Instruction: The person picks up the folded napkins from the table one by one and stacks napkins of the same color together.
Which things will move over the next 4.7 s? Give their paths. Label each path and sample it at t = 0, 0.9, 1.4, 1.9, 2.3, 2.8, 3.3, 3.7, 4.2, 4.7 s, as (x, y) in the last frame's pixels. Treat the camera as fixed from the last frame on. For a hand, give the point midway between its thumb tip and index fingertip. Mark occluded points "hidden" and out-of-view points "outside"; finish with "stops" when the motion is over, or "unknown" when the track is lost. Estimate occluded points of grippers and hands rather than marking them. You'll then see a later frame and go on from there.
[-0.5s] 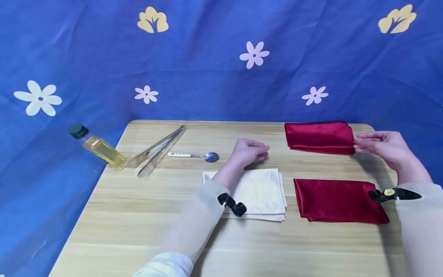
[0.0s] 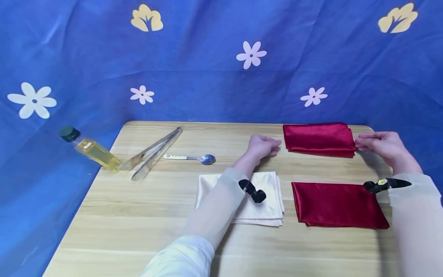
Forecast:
folded red satin napkin: (319, 139) (320, 141) (319, 141) (321, 140) (324, 139) (326, 141) (330, 149) (332, 159) (335, 178) (340, 191)
left hand: (268, 142) (281, 136) (279, 135) (279, 135) (279, 136) (278, 140) (278, 146) (278, 156) (281, 174) (286, 188)
right hand: (346, 138) (337, 143) (336, 138) (342, 134) (345, 134) (351, 137) (359, 146) (363, 158) (368, 174) (373, 187)

